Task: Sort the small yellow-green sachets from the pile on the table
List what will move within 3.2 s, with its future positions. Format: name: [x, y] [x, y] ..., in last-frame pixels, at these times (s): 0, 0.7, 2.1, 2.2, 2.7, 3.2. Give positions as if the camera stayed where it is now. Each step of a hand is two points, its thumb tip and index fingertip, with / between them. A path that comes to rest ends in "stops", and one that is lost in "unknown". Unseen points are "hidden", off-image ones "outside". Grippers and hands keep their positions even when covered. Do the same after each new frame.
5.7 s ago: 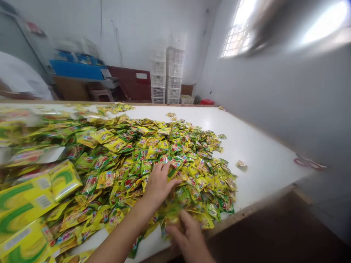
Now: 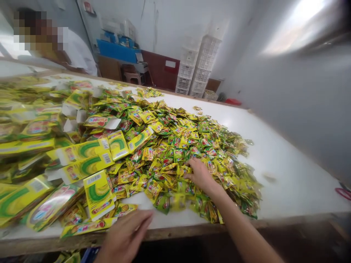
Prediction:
yellow-green carton: hidden hidden [142, 212] [156, 206] [161, 213] [158, 214]
small yellow-green sachets: hidden [180, 184] [170, 187] [171, 182] [168, 192] hidden
right hand: [186, 172]/[187, 166] [182, 185]/[187, 180] [170, 195]/[173, 187] [171, 187]/[173, 177] [173, 194]/[169, 196] [165, 205]/[164, 211]

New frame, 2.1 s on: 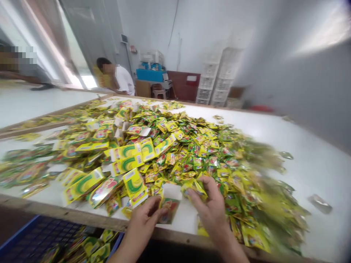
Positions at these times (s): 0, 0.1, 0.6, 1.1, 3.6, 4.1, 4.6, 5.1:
yellow-green carton: [169, 205] [181, 204] [185, 212] [183, 211] hidden hidden hidden hidden
yellow-green carton: [135, 186] [135, 186] [135, 186] [135, 186] [135, 186] [160, 193] [190, 209] [188, 213]
small yellow-green sachets: hidden hidden hidden hidden [212, 226] [208, 215] [190, 198] hidden
left hand: [161, 206]/[162, 200] [179, 205]/[179, 202] [187, 209]/[188, 210] [191, 209]/[192, 199] unknown
right hand: [194, 195]/[196, 188] [194, 187]/[196, 178] [196, 196]/[193, 196] [189, 203]/[188, 209] [212, 221]/[210, 218] [207, 214]/[208, 206] [197, 204]/[193, 205] [196, 207]/[194, 212]

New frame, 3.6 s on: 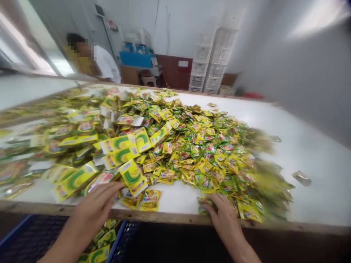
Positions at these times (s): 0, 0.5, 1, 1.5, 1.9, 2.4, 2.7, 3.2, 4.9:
yellow-green carton: [133, 178] [154, 184] [188, 195] [184, 199] [188, 194] [189, 192] [191, 194] [188, 198] hidden
small yellow-green sachets: [205, 206] [201, 197] [184, 185] hidden hidden hidden hidden hidden hidden
right hand: [205, 202]/[203, 200] [200, 197]/[201, 189] [191, 190]/[187, 191] [190, 192]/[189, 197] [195, 195]/[195, 184] [190, 187]/[185, 184] [190, 190]/[189, 189] [200, 179]/[198, 181] [176, 209]/[173, 205]

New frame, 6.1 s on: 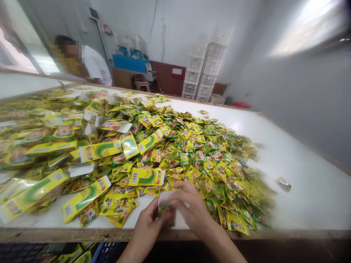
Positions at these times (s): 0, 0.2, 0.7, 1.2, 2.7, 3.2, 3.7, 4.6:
yellow-green carton: [146, 177] [146, 177] [146, 177] [146, 177] [146, 177] [149, 197] [160, 202] [156, 209]
small yellow-green sachets: hidden hidden hidden hidden [209, 158] [192, 178] [171, 180] [159, 194]
left hand: [170, 209]/[171, 196] [164, 204]/[171, 196] [165, 202]/[166, 193] [168, 211]/[170, 203] [128, 194]/[131, 178] [147, 195]/[148, 184] [158, 200]/[159, 193] [162, 208]/[163, 201]
right hand: [173, 199]/[169, 203] [178, 200]/[176, 197] [171, 199]/[169, 196] [175, 207]/[173, 202] [201, 159]/[205, 155] [190, 179]/[192, 174] [177, 186]/[176, 179] [161, 196]/[158, 197]

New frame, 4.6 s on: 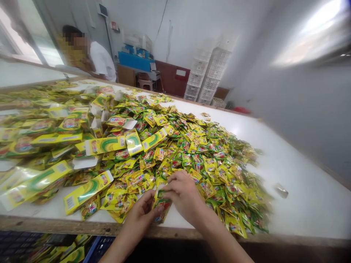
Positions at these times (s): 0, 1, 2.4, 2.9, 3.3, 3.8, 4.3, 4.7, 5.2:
yellow-green carton: [88, 192] [88, 192] [88, 192] [115, 193] [135, 194] [160, 195] [169, 203] [167, 203] [165, 204]
small yellow-green sachets: hidden hidden [191, 151] [209, 167] [193, 193] [193, 193] [182, 191] [177, 191] [170, 193]
left hand: [165, 205]/[166, 198] [160, 197]/[161, 190] unknown
right hand: [164, 193]/[162, 194] [164, 197]/[165, 193] [195, 156]/[191, 149] [208, 170]/[206, 168] [194, 194]/[191, 185] [193, 194]/[191, 190] [182, 192]/[177, 190] [178, 191]/[174, 192] [178, 198]/[172, 194]

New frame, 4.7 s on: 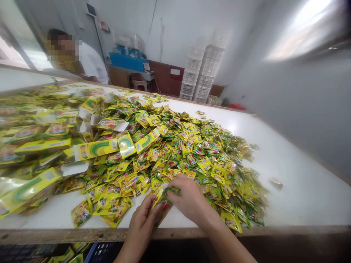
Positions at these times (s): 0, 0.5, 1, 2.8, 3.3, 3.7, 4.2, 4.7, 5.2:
yellow-green carton: [161, 205] [159, 206] [159, 211] [163, 213] hidden hidden hidden hidden hidden
yellow-green carton: [147, 140] [147, 140] [147, 140] [147, 140] [147, 140] [147, 140] [147, 140] [161, 176] [163, 208]
small yellow-green sachets: [171, 192] [163, 194] hidden hidden hidden hidden hidden hidden hidden
small yellow-green sachets: hidden hidden hidden hidden hidden [195, 163] [177, 175] [198, 171] [171, 192]
left hand: [162, 203]/[164, 202] [164, 206]/[165, 201] [165, 211]/[167, 198] [159, 213]/[163, 200] unknown
right hand: [171, 192]/[167, 193] [171, 199]/[165, 195] [166, 206]/[162, 203] [177, 192]/[171, 191] [196, 159]/[188, 158] [196, 167]/[194, 167] [185, 180]/[183, 185] [193, 171]/[194, 170] [171, 195]/[169, 197]

